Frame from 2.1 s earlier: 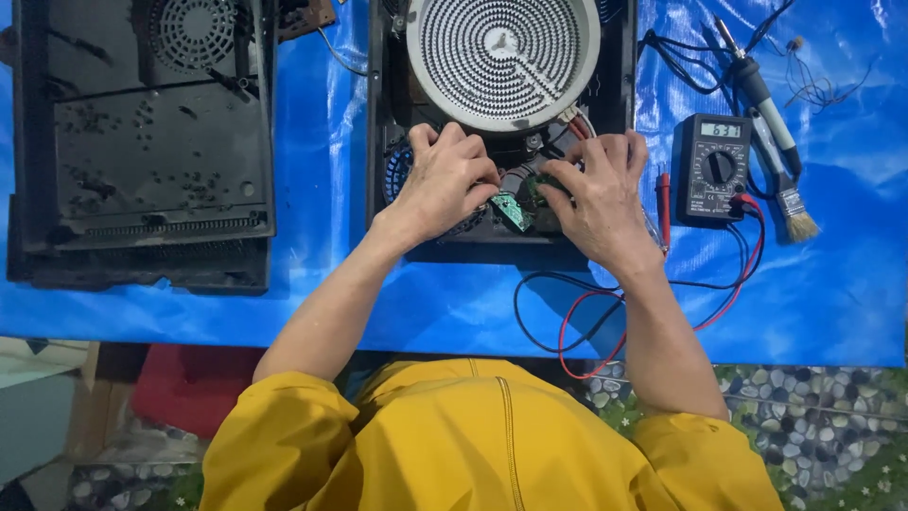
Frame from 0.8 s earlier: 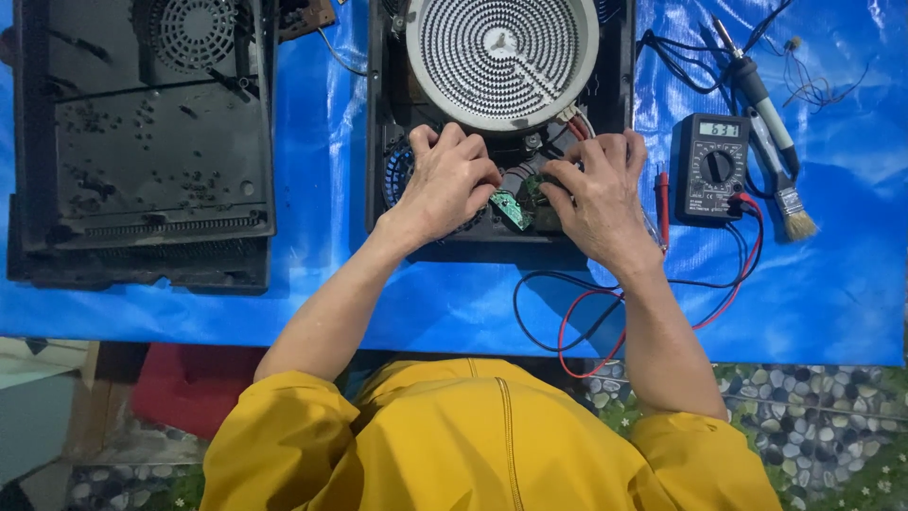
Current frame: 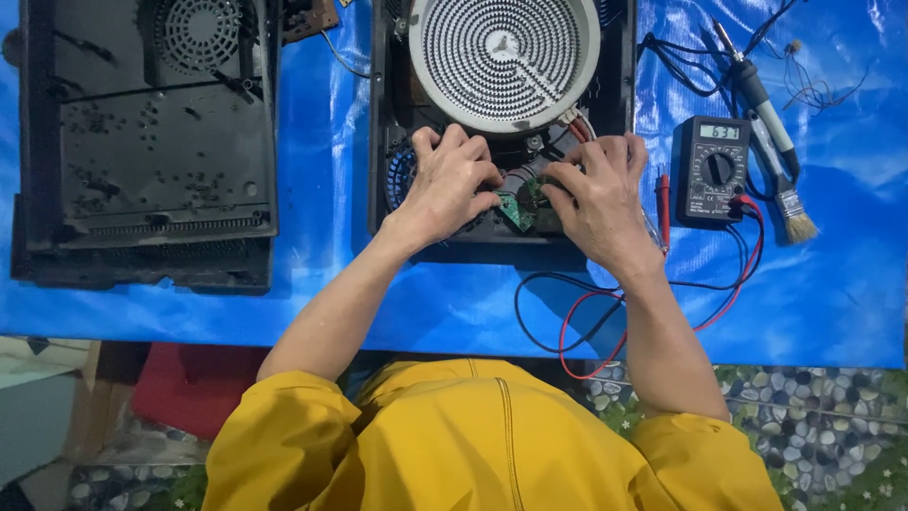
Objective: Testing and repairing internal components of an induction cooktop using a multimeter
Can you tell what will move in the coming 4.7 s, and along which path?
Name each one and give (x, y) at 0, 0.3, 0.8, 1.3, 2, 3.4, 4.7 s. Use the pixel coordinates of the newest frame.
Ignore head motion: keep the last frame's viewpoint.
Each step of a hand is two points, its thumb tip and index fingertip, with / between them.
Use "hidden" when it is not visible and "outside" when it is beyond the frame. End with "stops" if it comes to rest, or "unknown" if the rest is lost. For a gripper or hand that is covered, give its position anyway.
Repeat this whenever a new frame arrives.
left hand: (494, 203)/(489, 186) (497, 194)/(496, 181) (498, 194)/(499, 179) (497, 186)/(486, 182) (503, 190)/(496, 186) (515, 179)/(489, 183) (521, 174)/(492, 179)
right hand: (544, 184)/(548, 178) (521, 202)/(533, 206) (533, 211)/(530, 212) (541, 214)/(530, 217) (538, 216)/(529, 219) (531, 206)/(529, 206) (535, 214)/(526, 212)

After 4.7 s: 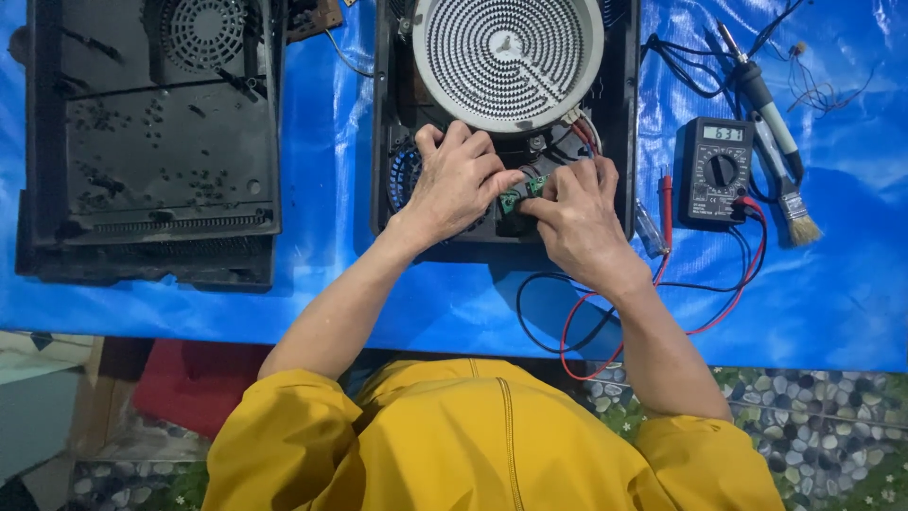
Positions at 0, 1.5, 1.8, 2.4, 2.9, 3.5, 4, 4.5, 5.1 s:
left hand: (523, 174)/(494, 179) (524, 183)/(494, 186) (527, 183)/(497, 186) (511, 150)/(492, 160) (495, 167)/(489, 164) (506, 177)/(492, 176) (512, 169)/(489, 176) (517, 177)/(488, 181) (508, 167)/(490, 172)

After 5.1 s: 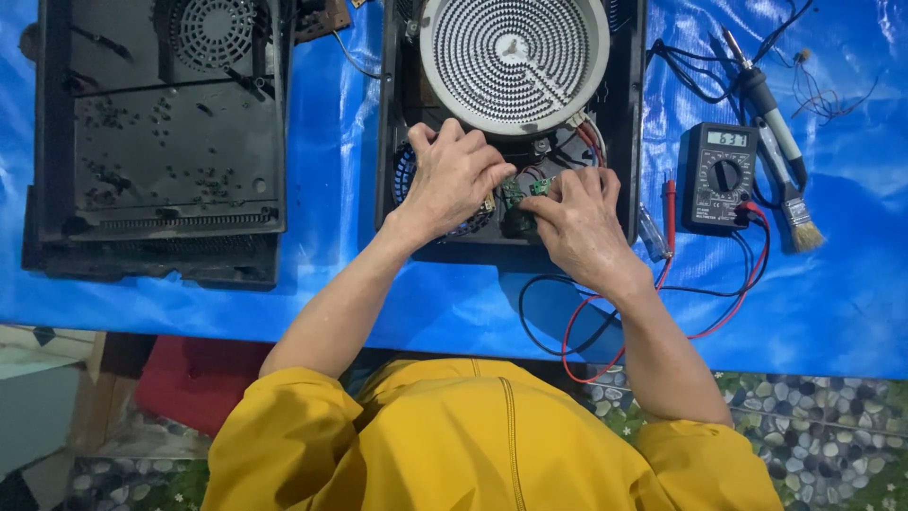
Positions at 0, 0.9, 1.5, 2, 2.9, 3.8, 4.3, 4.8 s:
left hand: (513, 168)/(495, 173) (508, 192)/(499, 181) stops
right hand: (539, 217)/(529, 210) (544, 204)/(533, 197) (538, 206)/(532, 197) (535, 206)/(530, 196) (546, 198)/(540, 182) (543, 194)/(542, 176) (532, 216)/(530, 217) (527, 219)/(530, 215)

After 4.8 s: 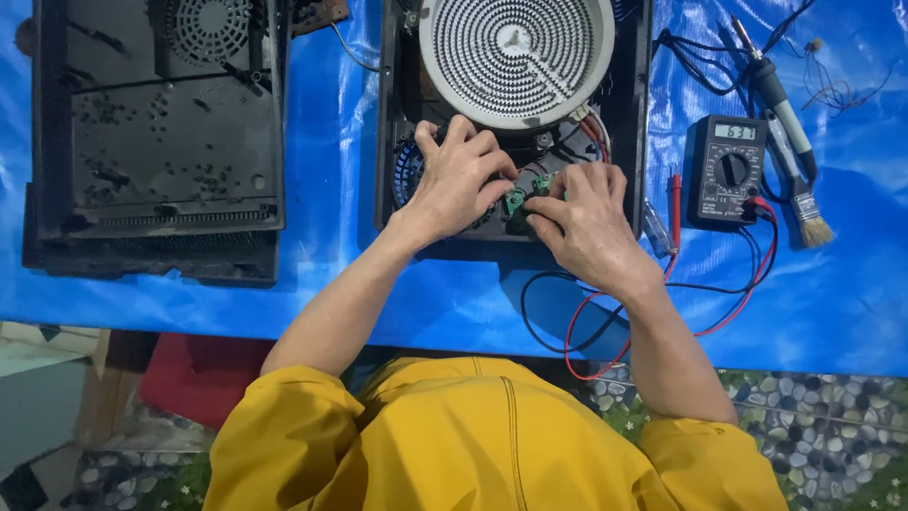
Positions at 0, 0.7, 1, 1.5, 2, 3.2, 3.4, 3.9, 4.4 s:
right hand: (529, 217)/(532, 212) (531, 217)/(529, 208) (531, 216)/(530, 209) (531, 217)/(531, 209) (531, 218)/(533, 210) (537, 205)/(529, 197) (535, 203)/(527, 190) (570, 174)/(554, 177) (559, 179)/(550, 176)

